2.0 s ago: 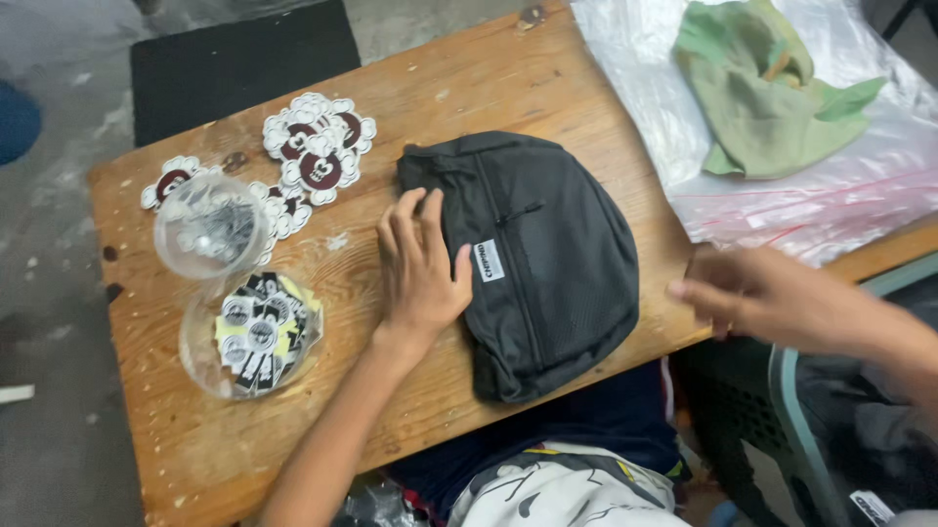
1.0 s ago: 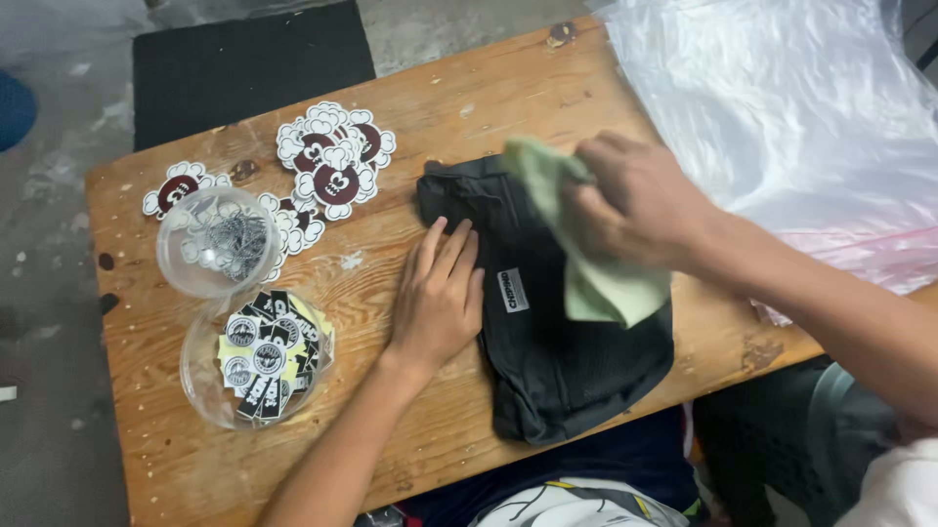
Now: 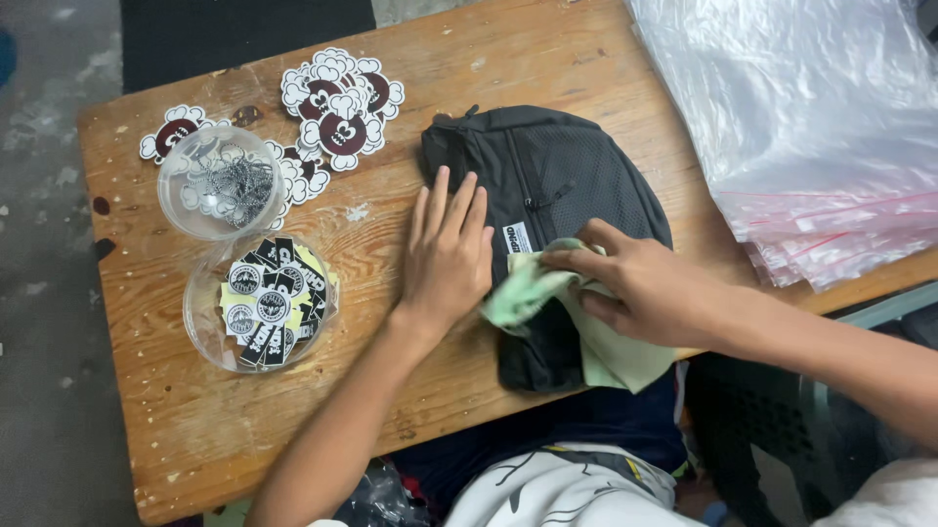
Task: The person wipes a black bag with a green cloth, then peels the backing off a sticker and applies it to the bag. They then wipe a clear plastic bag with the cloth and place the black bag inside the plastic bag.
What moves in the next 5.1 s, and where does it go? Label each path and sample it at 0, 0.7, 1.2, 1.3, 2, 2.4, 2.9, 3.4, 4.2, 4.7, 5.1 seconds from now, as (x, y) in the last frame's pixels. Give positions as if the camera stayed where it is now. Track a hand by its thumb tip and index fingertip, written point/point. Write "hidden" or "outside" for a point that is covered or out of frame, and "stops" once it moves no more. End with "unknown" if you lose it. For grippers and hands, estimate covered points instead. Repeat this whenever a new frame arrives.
black zippered bag: (554, 237) (568, 260) (564, 252) (558, 250) (575, 251) (569, 252) (558, 262) (581, 256) stops
green cloth: (579, 310) (543, 155) (632, 201) (650, 249) (572, 378) (748, 313) (638, 280) (624, 159) (607, 128) (801, 403) (624, 311)
left hand: (491, 230)/(484, 190) (531, 264)/(532, 207) (528, 262)/(536, 214) (529, 262)/(537, 214) (530, 264)/(539, 213) (607, 266)/(600, 261) (603, 168)/(622, 151) (585, 149)/(615, 147) (599, 151)/(609, 153) (613, 164)/(636, 135) (527, 219)/(527, 189)
right hand: (587, 299)/(552, 263) (555, 160)/(538, 134) (638, 230)/(641, 203) (652, 279)/(657, 251) (581, 408)/(578, 394) (746, 304)/(768, 283) (652, 312)/(661, 290) (609, 143)/(592, 124) (588, 112)/(562, 96) (775, 381)/(761, 381) (648, 350)/(631, 307)

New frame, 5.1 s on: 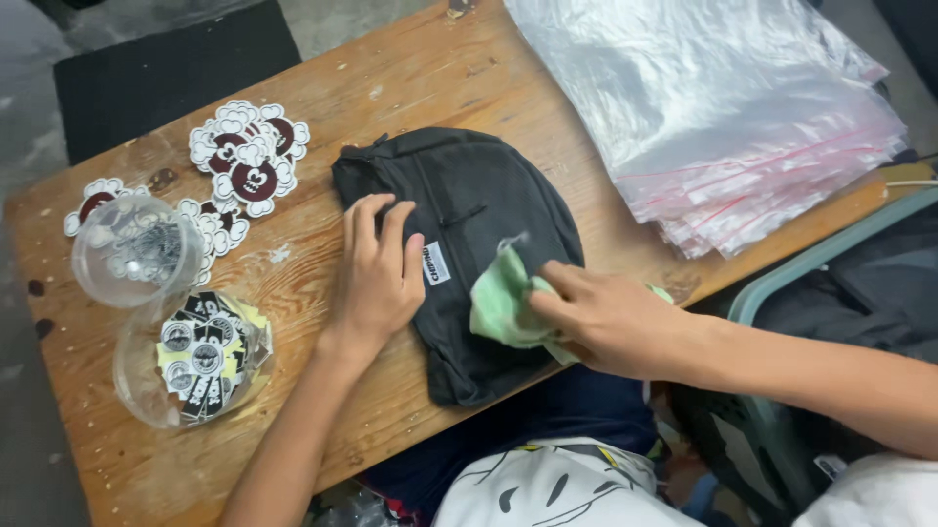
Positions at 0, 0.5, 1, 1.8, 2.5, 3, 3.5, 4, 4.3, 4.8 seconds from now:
black zippered bag: (472, 261) (477, 253) (466, 245) (457, 258) (455, 268) (455, 265) (454, 267) (451, 260) (454, 251) (444, 253)
green cloth: (525, 305) (459, 170) (453, 329) (538, 250) (401, 174) (398, 150) (384, 156) (459, 172) (467, 350) (503, 308)
left hand: (417, 232)/(413, 203) (413, 261)/(396, 217) (395, 266)/(383, 221) (446, 310)/(424, 233) (433, 320)/(411, 237) (434, 315)/(410, 235) (430, 319)/(410, 235) (431, 317)/(409, 234) (429, 318)/(412, 232) (417, 300)/(408, 239)
right hand: (567, 336)/(538, 299) (477, 171)/(459, 133) (461, 358)/(453, 354) (551, 277)/(553, 267) (391, 187)/(394, 177) (405, 170)/(390, 136) (410, 174)/(382, 155) (492, 201)/(486, 189) (486, 381)/(480, 377) (536, 317)/(511, 295)

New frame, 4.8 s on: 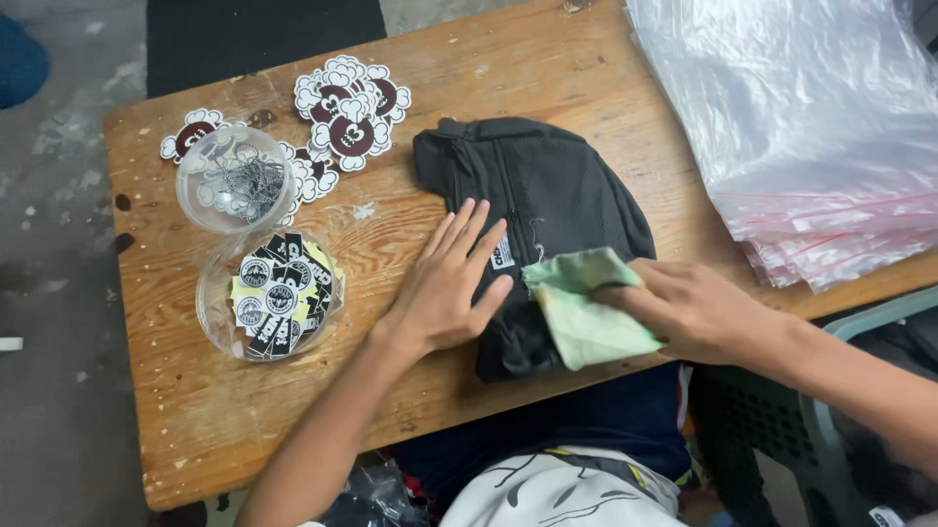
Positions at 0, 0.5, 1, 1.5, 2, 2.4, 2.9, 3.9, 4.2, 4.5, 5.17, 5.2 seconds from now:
black zippered bag: (542, 240) (544, 160) (532, 246) (533, 254) (532, 248) (547, 260) (546, 243) (544, 254) (544, 253) (545, 254) (545, 263) (544, 262)
green cloth: (589, 305) (632, 37) (551, 76) (516, 190) (537, 194) (457, 136) (540, 387) (525, 154) (592, 200) (588, 342) (465, 137) (465, 136)
left hand: (509, 280)/(505, 221) (486, 252)/(494, 212) (490, 251)/(455, 270) (484, 249)/(469, 215) (480, 245)/(474, 216) (475, 245)/(467, 220) (469, 249)/(469, 216) (511, 267)/(544, 231) stops
right hand: (623, 319)/(601, 293) (620, 68)/(652, 13) (552, 101)/(584, 66) (521, 202)/(537, 143) (558, 233)/(552, 185) (493, 153)/(462, 129) (572, 380)/(536, 385) (558, 170)/(543, 156) (621, 226)/(624, 210) (623, 370)/(600, 338) (496, 156)/(496, 137) (489, 155)/(486, 137)

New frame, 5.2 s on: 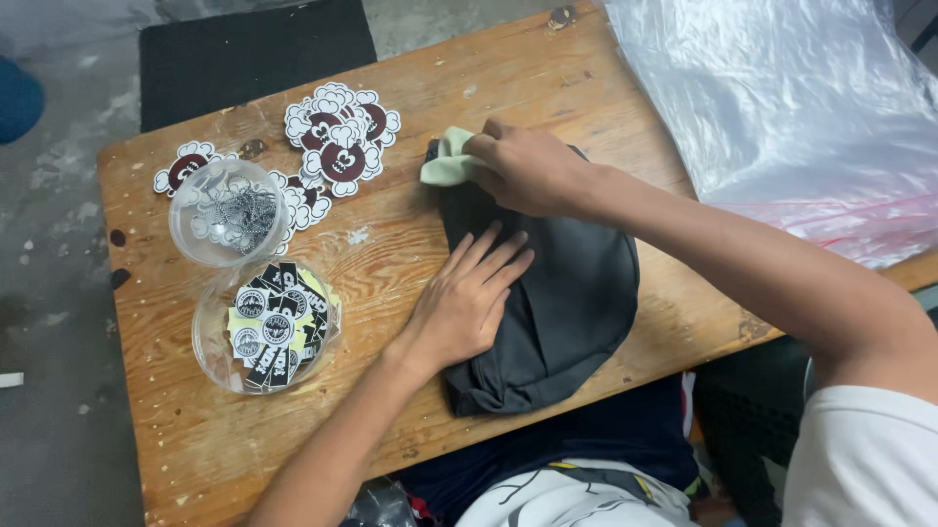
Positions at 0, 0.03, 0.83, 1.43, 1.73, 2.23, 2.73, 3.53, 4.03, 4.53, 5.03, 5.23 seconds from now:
black zippered bag: (539, 281) (539, 280) (540, 280) (530, 270) (533, 272) (536, 268) (533, 276) (537, 269) (555, 260) (545, 258) stops
green cloth: (454, 158) (454, 157) (451, 155) (525, 267) (484, 292) (542, 408) (568, 223) (734, 222) (667, 170) (656, 306) (598, 119) (651, 238)
left hand: (507, 291)/(539, 252) (507, 291)/(538, 252) (503, 293)/(536, 256) (479, 269)/(488, 220) (449, 284)/(459, 210) (465, 262)/(461, 212) (468, 274)/(525, 252) (637, 276)/(608, 280) (628, 237)/(605, 262) (622, 229)/(598, 256) (630, 243)/(604, 263) (627, 247)/(606, 266)
right hand: (486, 175)/(485, 156) (478, 175)/(475, 156) (476, 167)/(483, 157) (572, 297)/(543, 260) (524, 302)/(496, 276) (584, 414)/(541, 398) (609, 247)/(569, 210) (740, 263)/(732, 197) (650, 187)/(640, 162) (662, 350)/(644, 304) (608, 134)/(623, 139) (666, 283)/(695, 284)

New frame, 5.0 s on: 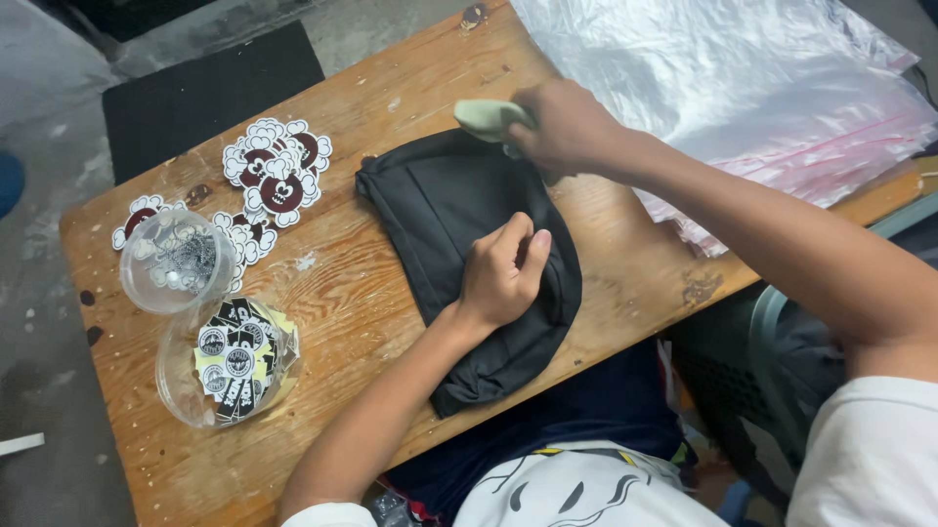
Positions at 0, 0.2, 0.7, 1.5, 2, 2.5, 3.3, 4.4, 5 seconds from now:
black zippered bag: (476, 266) (474, 265) (462, 272) (441, 231) (479, 245) (476, 259) stops
green cloth: (492, 120) (565, 226) (472, 261) (406, 186) (502, 188) outside (686, 90) stops
left hand: (541, 235)/(525, 256) (545, 238)/(529, 259) (379, 247)/(391, 242) (255, 304)/(282, 276) (450, 323)/(458, 273) (481, 319)/(494, 276) (215, 349)/(169, 306) (222, 349)/(187, 308) (224, 347)/(192, 307)
right hand: (518, 130)/(534, 131) (592, 266)/(620, 263) (509, 291)/(496, 243) (433, 236)/(445, 169) (508, 229)/(514, 197) (702, 25)/outside (238, 271)/(245, 237) (74, 201)/(55, 221) (243, 173)/(252, 154)

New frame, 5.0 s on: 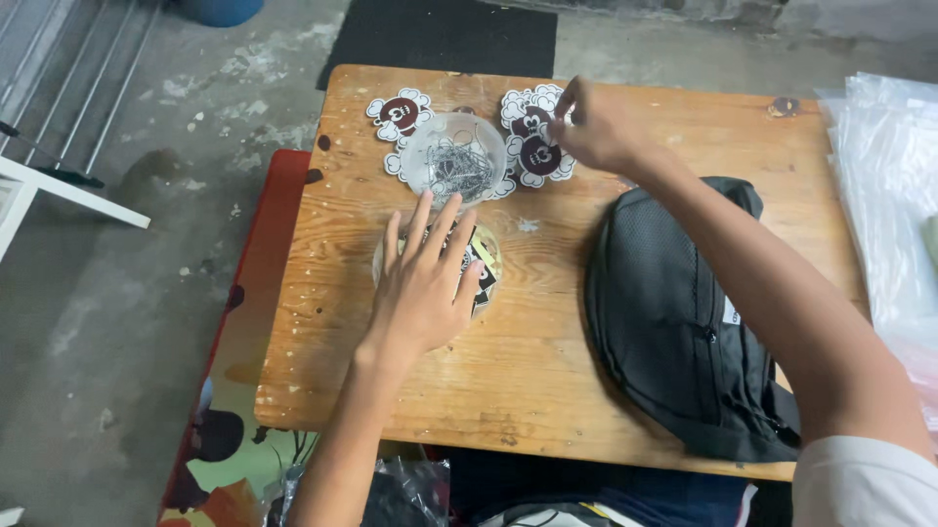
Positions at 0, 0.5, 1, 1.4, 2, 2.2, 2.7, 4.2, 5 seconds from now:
maroon and white skull-and-crossbones sticker tag: (539, 155) (578, 151) (736, 291) (735, 330) (732, 348) (728, 350) (729, 348) (732, 356) (732, 357)
small dark metal pin: hidden hidden hidden outside (811, 346) (781, 356) (785, 356) (781, 359) (780, 363)
left hand: (480, 264)/(474, 213) (570, 250)/(587, 208) (764, 284)/(739, 296) (754, 320)/(744, 331) (747, 339)/(742, 343) (745, 338)/(742, 345) (744, 340)/(743, 345) (753, 348)/(743, 356) (752, 349)/(741, 358)
right hand: (551, 126)/(562, 114) (566, 164)/(578, 164) (782, 284)/(768, 303) (931, 326)/(857, 329) (816, 352)/(765, 345) (801, 354)/(754, 352) (783, 358)/(769, 347) (786, 365)/(782, 361) (787, 363)/(764, 370)

